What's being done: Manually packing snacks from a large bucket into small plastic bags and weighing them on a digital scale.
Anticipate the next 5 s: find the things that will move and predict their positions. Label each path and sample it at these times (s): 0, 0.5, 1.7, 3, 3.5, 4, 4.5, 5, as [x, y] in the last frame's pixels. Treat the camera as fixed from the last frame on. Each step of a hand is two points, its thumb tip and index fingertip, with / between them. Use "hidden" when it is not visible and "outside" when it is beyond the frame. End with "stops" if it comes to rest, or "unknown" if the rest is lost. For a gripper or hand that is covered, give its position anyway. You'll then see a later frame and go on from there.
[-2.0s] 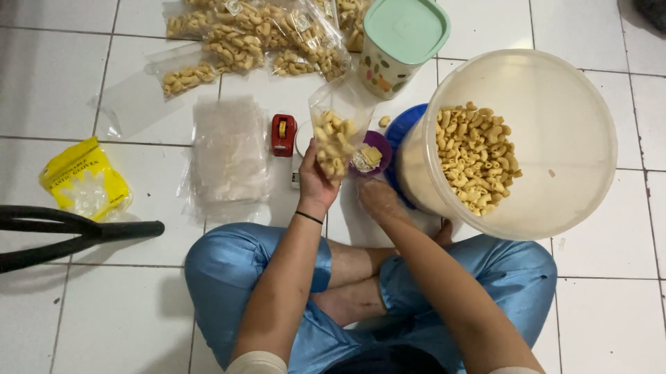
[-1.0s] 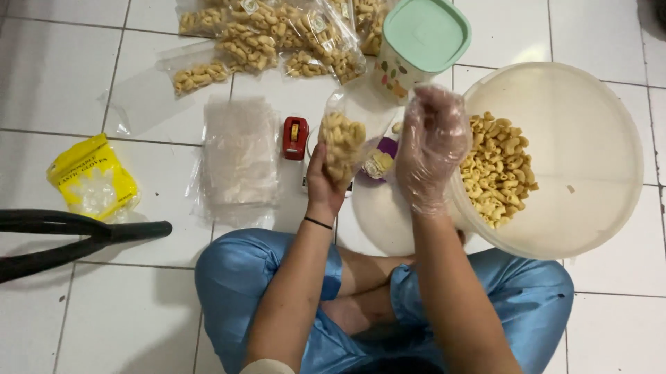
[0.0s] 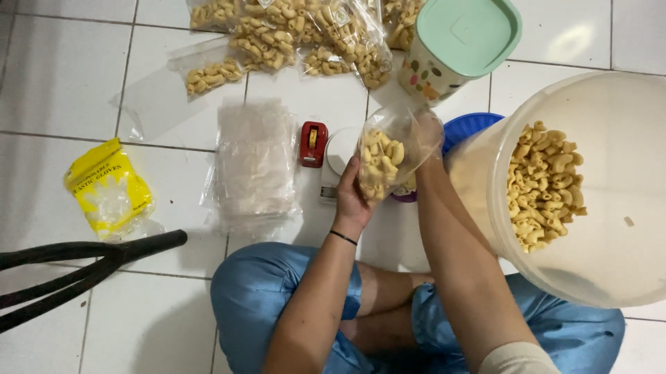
small clear plastic bag of snacks: [383, 158] [367, 157] [389, 194] [378, 245] [376, 244] [375, 234] stops
left hand: [352, 155]/[366, 143] [343, 165]/[358, 155] [366, 193]/[376, 174] [370, 241]/[370, 208] [373, 221]/[372, 213] [369, 215]/[369, 209] [365, 216]/[369, 213] [363, 212]/[362, 206]
right hand: [415, 118]/[414, 115] [440, 155]/[452, 139] outside [401, 246]/[391, 236] [404, 251]/[397, 226] [397, 234]/[392, 209] [400, 236]/[396, 206] [407, 203]/[420, 177]

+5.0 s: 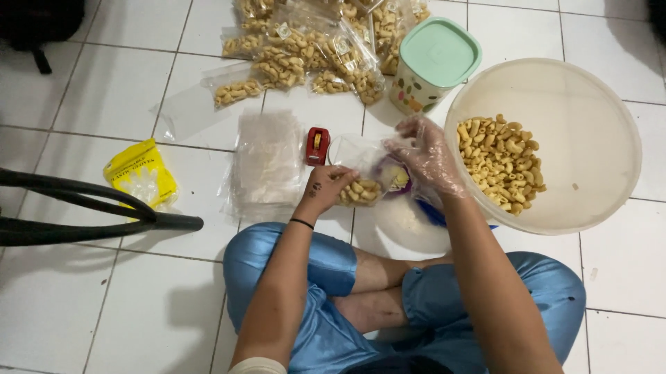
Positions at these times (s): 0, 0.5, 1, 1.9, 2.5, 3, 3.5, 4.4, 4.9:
small clear plastic bag of snacks: [362, 183] [354, 180] [352, 190] [359, 149] [349, 141] [349, 141] [349, 141] [347, 139] [376, 163]
left hand: [355, 176]/[355, 175] [349, 164]/[350, 167] [342, 161]/[344, 159] [307, 143]/[313, 139] [316, 147]/[319, 145] [328, 161]/[331, 161] [331, 163]/[334, 165] [329, 150]/[333, 150] [363, 167]/[356, 144]
right hand: [385, 149]/[395, 132] [381, 155]/[386, 141] [365, 176]/[365, 176] [382, 133]/[379, 142] [380, 134]/[402, 116] [377, 217]/[380, 217] [377, 222]/[377, 216] [371, 124]/[371, 124] [404, 147]/[404, 142]

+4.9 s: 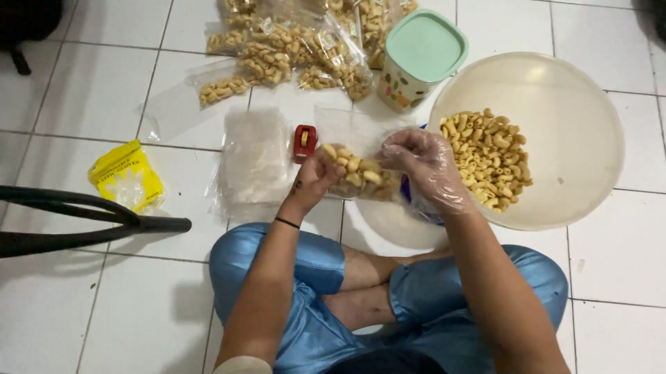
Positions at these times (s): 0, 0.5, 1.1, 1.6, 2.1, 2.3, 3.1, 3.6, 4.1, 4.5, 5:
small clear plastic bag of snacks: [359, 166] [489, 162] [495, 175] [501, 180] [435, 188] [393, 186] [337, 153] [341, 149] stops
small purple bowl: [385, 173] [385, 173] [385, 173] [385, 173] [385, 173] [385, 173] [385, 173] [381, 173] [387, 162] [392, 137] [394, 134]
left hand: [348, 169]/[342, 147] [477, 158]/[464, 154] [485, 150]/[471, 152] [478, 154]/[472, 157] [407, 160]/[416, 159] [362, 161]/[376, 162] [312, 158]/[315, 157] [316, 162]/[319, 159] [315, 166]/[318, 164] [320, 164]/[322, 163] [325, 164]/[327, 162]
right hand: [385, 149]/[386, 144] [505, 165]/[510, 130] [528, 162]/[521, 169] [544, 160]/[526, 161] [459, 170]/[456, 160] [413, 176]/[417, 161] [355, 139]/[353, 130] [373, 168]/[380, 149] [383, 180]/[388, 183] [392, 151]/[393, 156] [375, 179]/[377, 171]

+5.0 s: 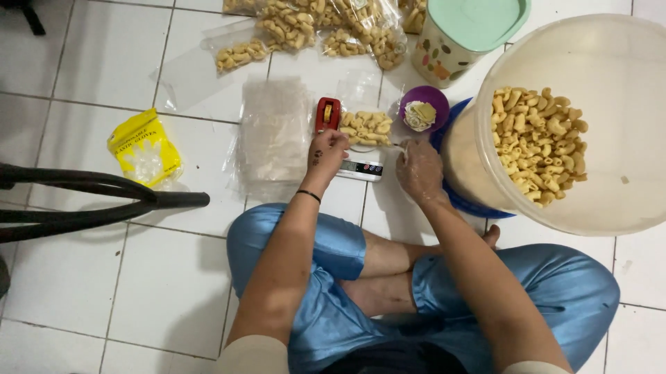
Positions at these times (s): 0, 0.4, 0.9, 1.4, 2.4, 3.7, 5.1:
small clear plastic bag of snacks: [365, 124] [365, 124] [366, 120] [359, 117] [517, 175] [556, 177] [385, 170]
left hand: [346, 141]/[348, 138] [336, 132]/[338, 128] [345, 130]/[342, 130] [347, 132]/[344, 131] [487, 177]/[482, 145] [547, 142]/[535, 158] [355, 133]/[369, 142]
right hand: [401, 157]/[403, 148] [406, 149]/[408, 142] [389, 112]/[400, 100] [380, 116]/[396, 95] [534, 180]/[552, 135] [571, 160]/[557, 169] [418, 152]/[417, 155]

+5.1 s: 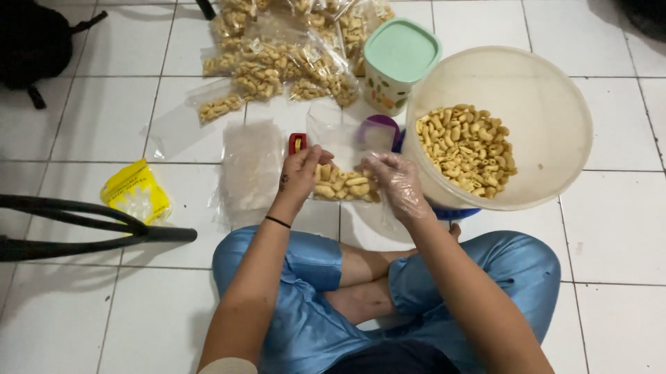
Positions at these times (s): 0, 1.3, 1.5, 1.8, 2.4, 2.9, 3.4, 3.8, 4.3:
small clear plastic bag of snacks: [344, 175] [330, 146] [330, 146] [330, 146] [330, 146] [328, 148] [376, 152] [486, 137] [513, 151]
left hand: [317, 147]/[330, 154] [309, 158]/[312, 157] [310, 160]/[312, 160] [308, 164]/[311, 163] [312, 163]/[316, 162] [310, 158]/[310, 157] [364, 166]/[362, 150] [467, 143]/[461, 125] [506, 139]/[493, 138]
right hand: [369, 157]/[370, 161] [369, 173]/[368, 163] [377, 193]/[375, 186] [376, 192]/[373, 185] [361, 167]/[365, 164] [350, 149]/[352, 147] [408, 150]/[409, 147] [501, 155]/[507, 120] [534, 143]/[527, 146]

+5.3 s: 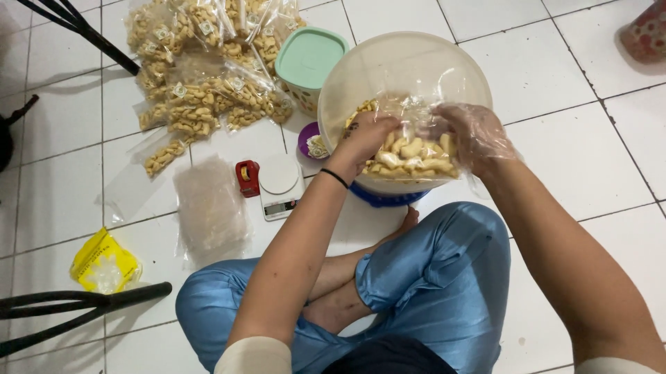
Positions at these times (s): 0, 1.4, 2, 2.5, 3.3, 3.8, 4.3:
small clear plastic bag of snacks: [413, 148] [277, 169] [265, 167] stops
left hand: [404, 121]/[403, 126] [224, 178]/[230, 177] [234, 180]/[239, 178] [239, 187]/[244, 184] [240, 187]/[244, 184] [241, 186]/[245, 182] [248, 184]/[252, 182]
right hand: [431, 124]/[430, 118] [295, 137]/[295, 145] [290, 155]/[296, 137] [328, 203]/[324, 193] [330, 204]/[327, 196] [324, 201]/[322, 194] [288, 155]/[300, 161]

